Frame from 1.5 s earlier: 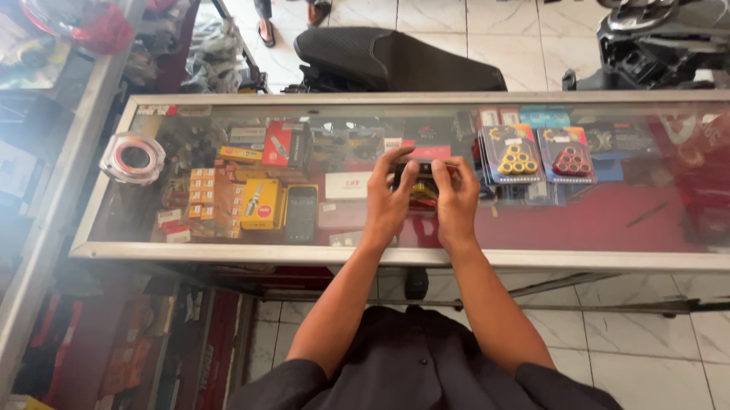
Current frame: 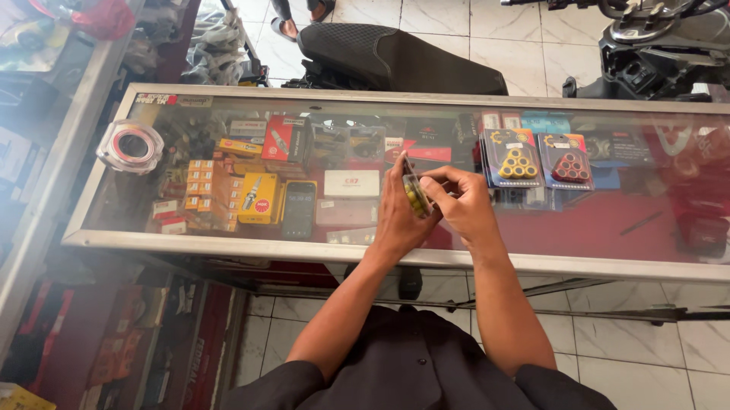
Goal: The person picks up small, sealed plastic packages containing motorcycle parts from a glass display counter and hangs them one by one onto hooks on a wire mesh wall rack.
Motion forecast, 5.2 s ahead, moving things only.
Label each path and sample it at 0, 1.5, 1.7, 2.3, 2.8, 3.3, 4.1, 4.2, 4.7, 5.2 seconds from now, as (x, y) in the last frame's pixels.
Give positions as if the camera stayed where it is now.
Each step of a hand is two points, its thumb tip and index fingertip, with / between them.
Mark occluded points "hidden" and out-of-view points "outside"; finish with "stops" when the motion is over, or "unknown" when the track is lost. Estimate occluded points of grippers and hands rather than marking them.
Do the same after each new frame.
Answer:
blister pack of yellow roller weights: (415, 191) (358, 196) (384, 194) (400, 205) (523, 294) outside outside outside outside outside
left hand: (442, 206)/(399, 151) (361, 190)/(333, 171) (359, 206)/(362, 190) (376, 226)/(371, 185) (480, 299)/(485, 257) outside/(627, 371) outside outside outside outside
right hand: (425, 182)/(421, 180) (371, 225)/(372, 204) (385, 224)/(389, 206) (403, 243)/(437, 198) (540, 345)/(572, 302) outside outside outside outside outside

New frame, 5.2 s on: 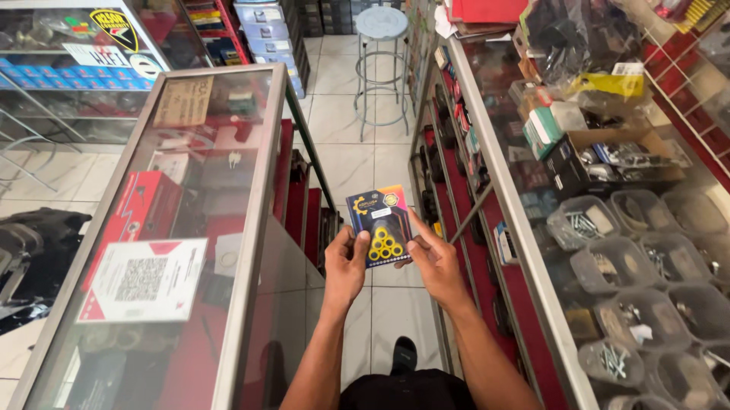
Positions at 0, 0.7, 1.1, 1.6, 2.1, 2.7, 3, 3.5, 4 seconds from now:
blister pack of yellow roller weights: (381, 227) (408, 170) (399, 125) (370, 97) (380, 66) (415, 19) (424, 10) outside outside
left hand: (365, 234)/(363, 250) (396, 184)/(398, 188) (387, 139)/(384, 148) (356, 106)/(353, 115) (367, 79)/(368, 70) (400, 33)/(403, 20) (409, 20)/(413, 11) outside outside
right hand: (407, 244)/(409, 210) (433, 180)/(433, 159) (419, 133)/(422, 117) (388, 108)/(387, 100) (397, 76)/(397, 73) (429, 27)/(429, 26) (438, 17)/(439, 19) outside outside

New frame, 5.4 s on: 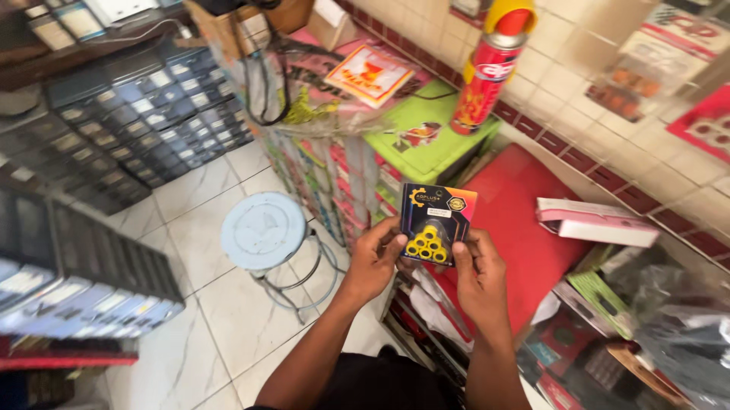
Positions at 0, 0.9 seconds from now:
blister pack of yellow roller weights: (435, 224) (441, 139)
left hand: (405, 236)/(411, 222) (432, 117)/(437, 118)
right hand: (456, 243)/(449, 236) (450, 168)/(452, 169)

